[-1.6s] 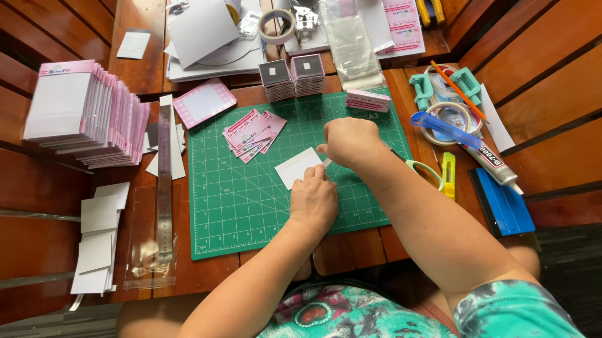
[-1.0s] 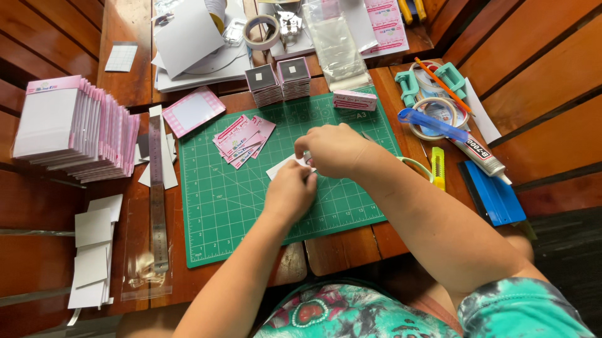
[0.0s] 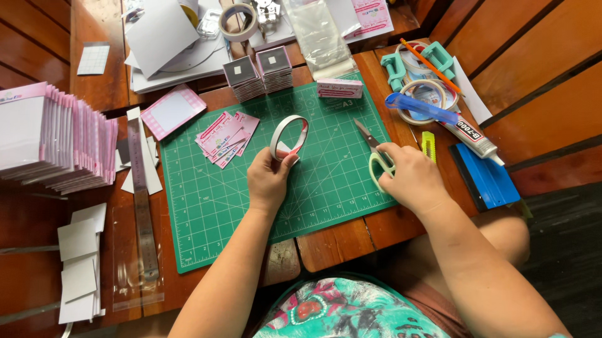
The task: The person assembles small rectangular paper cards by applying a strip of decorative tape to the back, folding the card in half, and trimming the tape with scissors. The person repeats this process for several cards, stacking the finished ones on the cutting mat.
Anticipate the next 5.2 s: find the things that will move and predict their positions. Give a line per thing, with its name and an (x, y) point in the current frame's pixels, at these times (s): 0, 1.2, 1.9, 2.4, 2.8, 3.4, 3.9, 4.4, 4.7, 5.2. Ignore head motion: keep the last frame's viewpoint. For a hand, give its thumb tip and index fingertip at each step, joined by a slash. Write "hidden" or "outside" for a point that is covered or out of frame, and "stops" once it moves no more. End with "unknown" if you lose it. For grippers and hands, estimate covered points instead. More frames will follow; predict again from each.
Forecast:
thin white tape roll: (289, 138) (290, 137) (290, 137) (288, 136) (251, 131) (254, 132) (251, 131) (214, 155) (193, 192) (198, 194)
green-handled scissors: (380, 155) (329, 180) (328, 181) (329, 179) (373, 145) (376, 152) stops
small pink card with white back: (285, 150) (284, 151) (284, 151) (285, 152) (276, 164) (276, 164) (275, 165) stops
left hand: (297, 155)/(286, 158) (295, 153)/(286, 160) (296, 153)/(286, 160) (291, 151)/(283, 158) (249, 145)/(254, 151) (254, 144)/(257, 152) (250, 142)/(255, 149) (214, 167)/(207, 162) (185, 193)/(169, 184) (210, 184)/(200, 179)
right hand: (387, 176)/(380, 149) (333, 198)/(331, 176) (331, 198)/(330, 176) (333, 197)/(333, 174) (376, 159)/(378, 142) (297, 173)/(297, 159) (274, 193)/(276, 178) (279, 172)/(292, 141) (275, 178)/(292, 141) (274, 180)/(292, 143)

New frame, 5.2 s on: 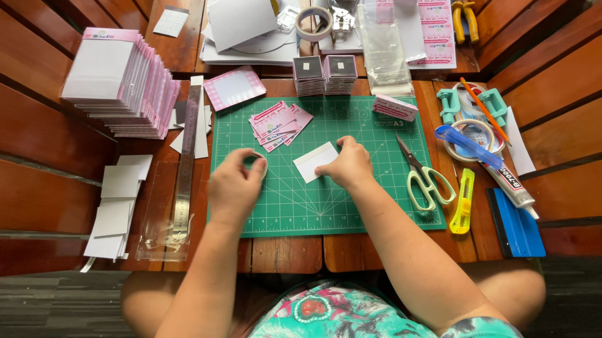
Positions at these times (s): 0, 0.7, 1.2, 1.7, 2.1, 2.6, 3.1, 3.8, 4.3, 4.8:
small pink card with white back: (316, 161) (316, 153) (327, 166) (331, 169) (330, 166) (330, 166) (331, 167) (336, 169) stops
left hand: (264, 161)/(254, 155) (317, 184)/(298, 145) (324, 185)/(315, 144) (327, 184)/(319, 156) (326, 173)/(317, 158) (326, 173)/(324, 157) (329, 171)/(327, 159) (331, 172)/(333, 159) (331, 173)/(334, 162) (329, 167)/(332, 162)
right hand: (315, 175)/(340, 145) (324, 156)/(336, 138) (337, 171)/(336, 149) (338, 191)/(338, 158) (339, 171)/(339, 158) (337, 175)/(339, 158) (339, 173)/(340, 160) (338, 174)/(341, 162) (346, 173)/(348, 164) (344, 167)/(343, 159)

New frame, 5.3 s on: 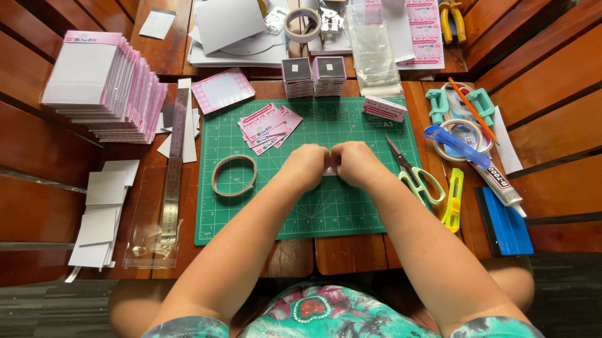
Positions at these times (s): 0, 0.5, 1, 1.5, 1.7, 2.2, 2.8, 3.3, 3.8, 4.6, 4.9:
small pink card with white back: (329, 171) (329, 172) (331, 172) (336, 171) (330, 171) (327, 170) (330, 174) (329, 171) (384, 101) (377, 104) (378, 103)
left hand: (325, 173)/(325, 170) (326, 178)/(326, 169) (320, 176)/(323, 169) (339, 178)/(322, 161) (321, 178)/(306, 160) (311, 178)/(300, 159) (315, 181)/(313, 175) (317, 179)/(316, 177) (313, 179)/(308, 165) stops
right hand: (338, 168)/(333, 169) (324, 176)/(332, 168) (344, 180)/(351, 170) (347, 180)/(350, 169) (347, 180)/(350, 168) (344, 179)/(346, 160) (349, 181)/(351, 175) (345, 174)/(346, 157) (401, 105)/(402, 97) (385, 110)/(365, 97) (385, 111)/(371, 100)

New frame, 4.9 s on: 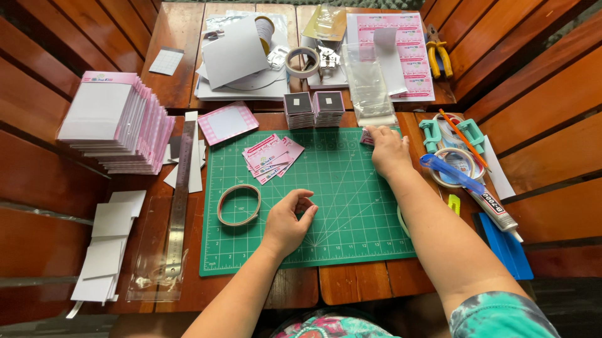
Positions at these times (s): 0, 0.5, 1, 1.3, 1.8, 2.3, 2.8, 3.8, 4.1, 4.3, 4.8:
thin white tape roll: (239, 206) (235, 203) (262, 199) (325, 190) (373, 185) (375, 185) (374, 183) (356, 188) (356, 189) (356, 190) (377, 189)
small pink card with white back: (265, 152) (265, 152) (265, 152) (265, 152) (267, 151) (273, 150) (323, 210) (333, 208) stops
left hand: (316, 208)/(313, 195) (274, 208)/(271, 195) (263, 222)/(265, 220) (327, 221)/(331, 216) (272, 161)/(254, 139) (267, 152)/(258, 141) (314, 213)/(313, 218) (336, 205)/(333, 193) (344, 200)/(344, 191) (343, 203)/(341, 203) (342, 215)/(344, 212)
right hand: (381, 140)/(368, 129) (371, 176)/(364, 160) (322, 230)/(317, 217) (328, 212)/(321, 201) (362, 203)/(359, 197) (365, 201)/(362, 196) (369, 202)/(361, 195) (353, 207)/(350, 202) (350, 208)/(348, 202) (349, 209)/(348, 203) (362, 207)/(364, 204)

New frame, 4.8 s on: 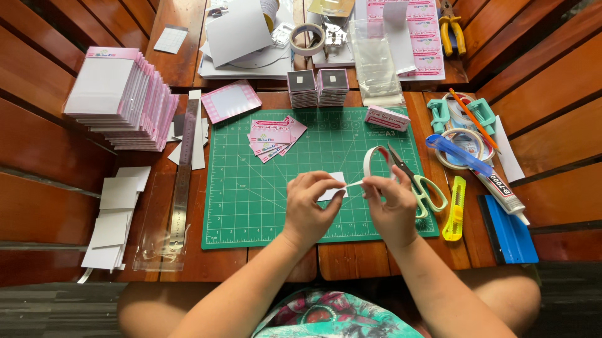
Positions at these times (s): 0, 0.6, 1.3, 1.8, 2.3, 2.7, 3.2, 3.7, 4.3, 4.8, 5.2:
thin white tape roll: (378, 167) (364, 221) (351, 209) (350, 209) (349, 209) (349, 208) (349, 209) (365, 201) stops
small pink card with white back: (330, 186) (322, 187) (314, 188) (312, 188) (311, 188) (310, 188) (311, 188) (320, 186) stops
left hand: (341, 192)/(343, 189) (309, 191)/(312, 187) (306, 193)/(305, 188) (304, 189)/(302, 185) (300, 187)/(300, 180) (305, 196)/(300, 182) (310, 202)/(303, 179) stops
right hand: (362, 184)/(364, 182) (333, 212)/(333, 213) (319, 195)/(322, 193) (316, 196)/(319, 195) (315, 196)/(318, 194) (315, 195)/(318, 194) (314, 194)/(318, 193) (336, 190)/(342, 193) stops

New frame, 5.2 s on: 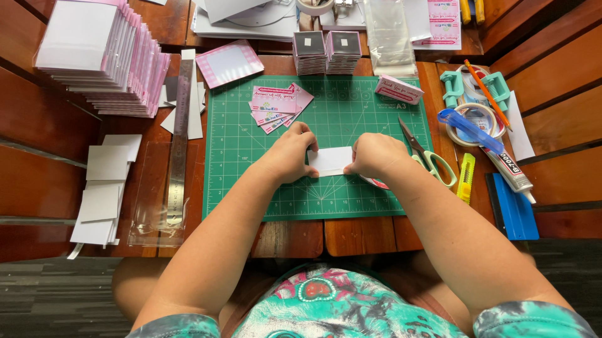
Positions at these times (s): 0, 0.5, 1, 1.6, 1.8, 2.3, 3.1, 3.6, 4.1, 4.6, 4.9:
thin white tape roll: (377, 181) (377, 182) (376, 181) (376, 180) (377, 181) (383, 172) (384, 169) (368, 151) (353, 135) stops
green-handled scissors: (423, 155) (423, 155) (423, 155) (423, 155) (423, 155) (423, 155) (423, 155) (423, 155) (422, 157) (407, 173) (391, 190)
small pink card with white back: (331, 161) (331, 162) (336, 159) (331, 158) (329, 162) (330, 160) (329, 160) (321, 157) (347, 158) (347, 152) (347, 148)
left hand: (317, 179)/(313, 153) (318, 178)/(313, 153) (341, 173)/(315, 139) (334, 172)/(333, 171) (336, 190)/(340, 168) (344, 194)/(348, 176) (356, 195)/(353, 182) (353, 161)/(350, 153) (351, 157)/(345, 155) stops
right hand: (347, 167)/(357, 169) (347, 168)/(358, 168) (345, 169)/(360, 164) (346, 167)/(360, 160) (347, 168)/(359, 165) (364, 151)/(365, 160) (362, 151)/(359, 155) (357, 152)/(354, 153) (422, 182)/(427, 162) (418, 197)/(413, 165) (398, 208)/(401, 185)

